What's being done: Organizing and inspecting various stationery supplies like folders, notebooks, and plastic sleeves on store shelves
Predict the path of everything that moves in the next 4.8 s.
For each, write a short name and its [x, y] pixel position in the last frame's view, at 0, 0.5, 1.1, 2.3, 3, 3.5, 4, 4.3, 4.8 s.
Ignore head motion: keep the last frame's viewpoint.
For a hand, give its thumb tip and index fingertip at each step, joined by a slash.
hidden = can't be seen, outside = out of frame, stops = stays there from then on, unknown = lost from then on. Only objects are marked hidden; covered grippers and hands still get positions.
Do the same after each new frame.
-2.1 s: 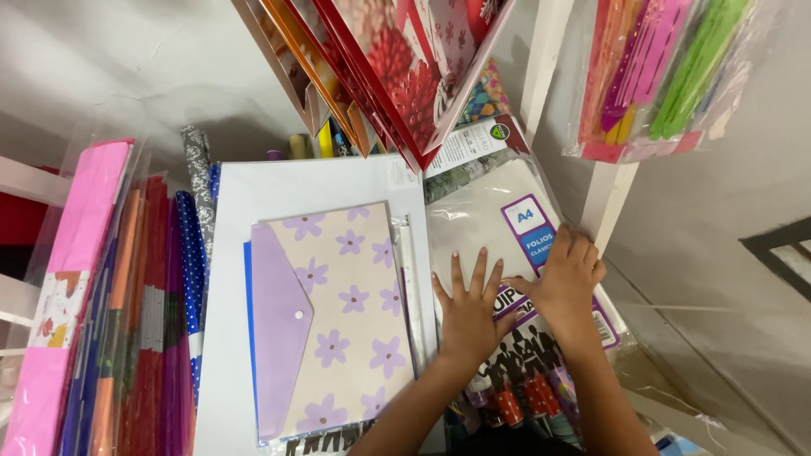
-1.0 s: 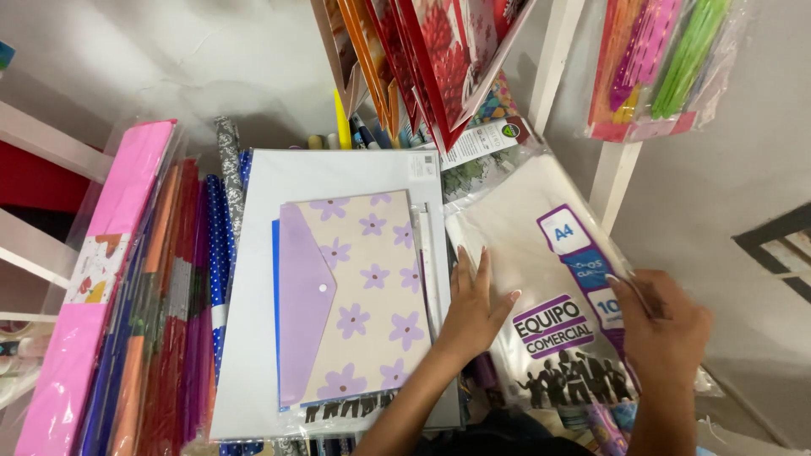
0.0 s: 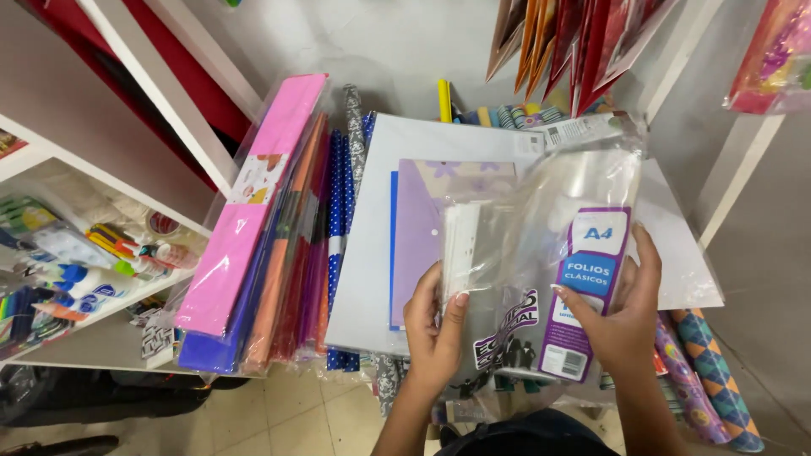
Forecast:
pack of clear A4 plastic sleeves: [539, 272] [463, 334] [412, 378] [409, 426] outside outside hidden hidden hidden
left hand: [460, 295]/[457, 261] [403, 294]/[393, 269] [379, 336]/[384, 306] [404, 382]/[425, 378] outside outside outside outside outside
right hand: [559, 293]/[634, 226] [559, 308]/[569, 271] [484, 358]/[497, 320] [455, 428]/[460, 389] outside outside outside unknown

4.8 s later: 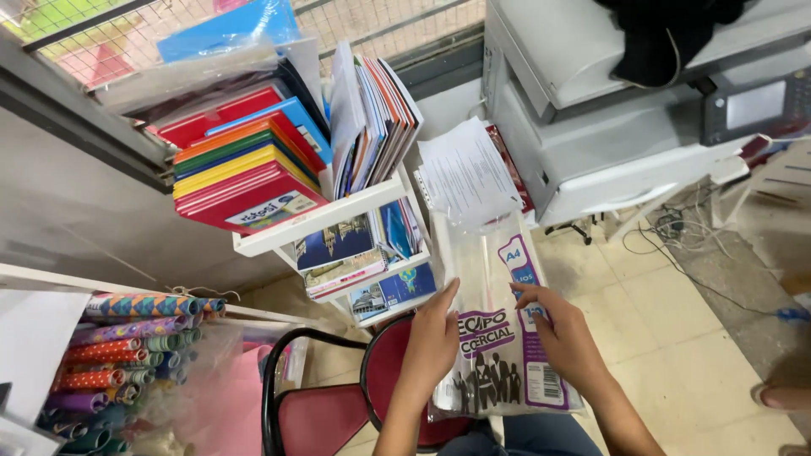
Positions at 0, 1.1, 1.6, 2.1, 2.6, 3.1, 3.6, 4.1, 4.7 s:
pack of clear A4 plastic sleeves: [492, 314] [474, 148] [475, 155] [472, 144] [461, 155] hidden hidden hidden hidden
left hand: [454, 314]/[456, 278] [459, 187]/[450, 165] [471, 201]/[460, 183] [471, 196]/[455, 174] [412, 255]/[386, 230] outside outside outside outside
right hand: [538, 315]/[520, 311] [479, 205]/[476, 167] [479, 203]/[478, 171] [473, 204]/[469, 166] [420, 253]/[387, 227] outside outside outside outside

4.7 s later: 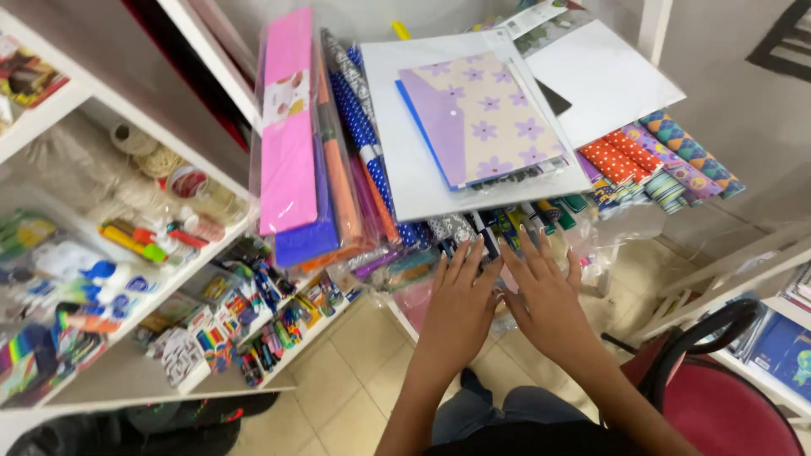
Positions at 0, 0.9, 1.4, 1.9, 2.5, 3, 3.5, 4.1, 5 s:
purple floral envelope folder: [479, 118] [479, 118] [483, 109] [493, 117] [495, 116] [511, 101] [497, 112] [575, 82] [560, 78]
left hand: [500, 297]/[503, 261] [476, 163]/[454, 133] [477, 158]/[457, 131] [474, 169]/[449, 141] [462, 153]/[421, 135] [458, 159]/[456, 152] [442, 148]/[444, 153] [525, 139]/[482, 85] [515, 140]/[497, 86]
right hand: [505, 290]/[498, 245] [499, 154]/[502, 123] [514, 136]/[525, 100] [547, 129]/[562, 99] [538, 146]/[544, 124] [544, 161]/[548, 140] [548, 119]/[559, 85] [605, 141]/[604, 130] [553, 160]/[559, 136]

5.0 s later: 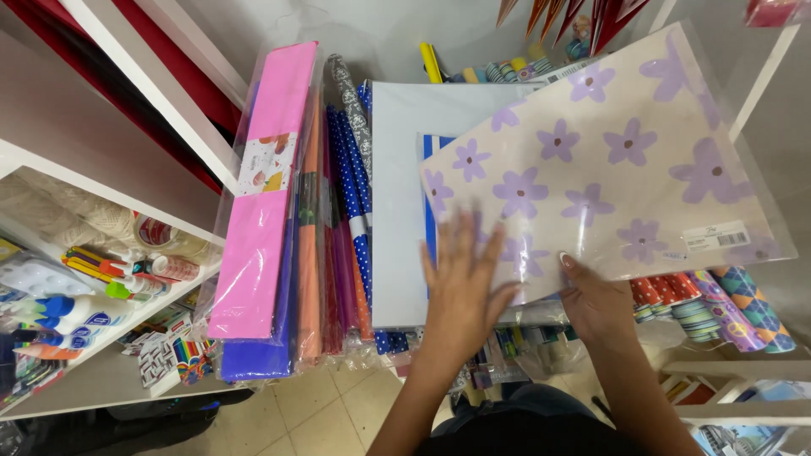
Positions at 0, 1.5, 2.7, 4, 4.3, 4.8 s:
purple floral envelope folder: [596, 171] [516, 226] [491, 243] [477, 250] [466, 259] [467, 297]
left hand: [518, 283]/[505, 225] [490, 274]/[503, 251] [405, 263]/[403, 228] [413, 293]/[408, 265] [403, 325]/[411, 288] [383, 412]/[399, 381]
right hand: [567, 270]/[579, 244] [546, 260]/[527, 232] [583, 248]/[635, 198] [539, 276]/[538, 219] [514, 263]/[526, 197] [524, 235]/[538, 183]

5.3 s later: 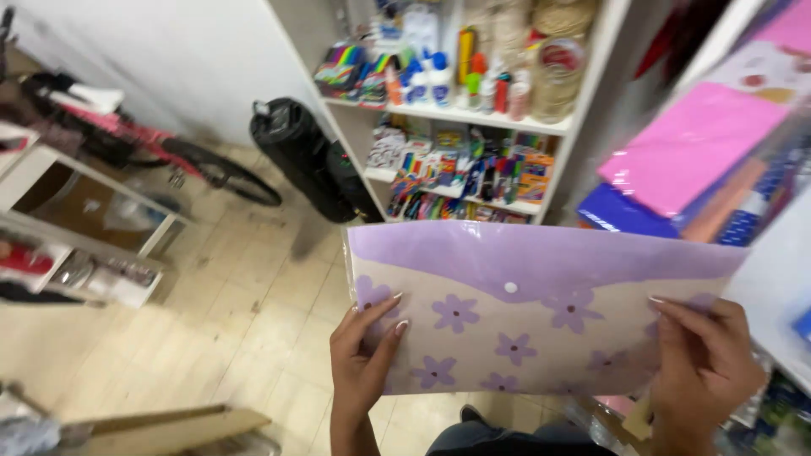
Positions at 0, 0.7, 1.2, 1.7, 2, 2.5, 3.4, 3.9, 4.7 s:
purple floral envelope folder: [526, 310] [258, 308] [313, 184] [351, 247] [344, 350] outside outside outside hidden
left hand: [401, 326]/[396, 300] [196, 374]/[185, 364] [240, 192]/[246, 178] [317, 196]/[330, 170] [343, 311]/[369, 300] outside outside unknown
right hand: [662, 306]/[670, 299] [329, 263]/[317, 250] [381, 198]/[386, 169] [386, 303]/[401, 287] [339, 406]/[336, 374] outside outside outside unknown

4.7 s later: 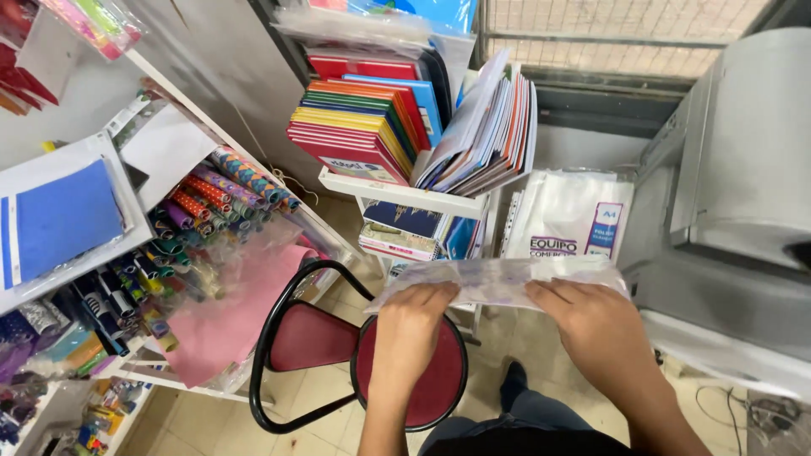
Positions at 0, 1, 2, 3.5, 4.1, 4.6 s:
purple floral envelope folder: [501, 281] [431, 303] [365, 399] outside outside outside
left hand: [438, 313]/[455, 288] [374, 318]/[375, 339] [349, 441]/[284, 396] outside outside outside
right hand: [568, 321]/[530, 288] [492, 263]/[536, 197] [421, 359]/[398, 342] outside outside outside

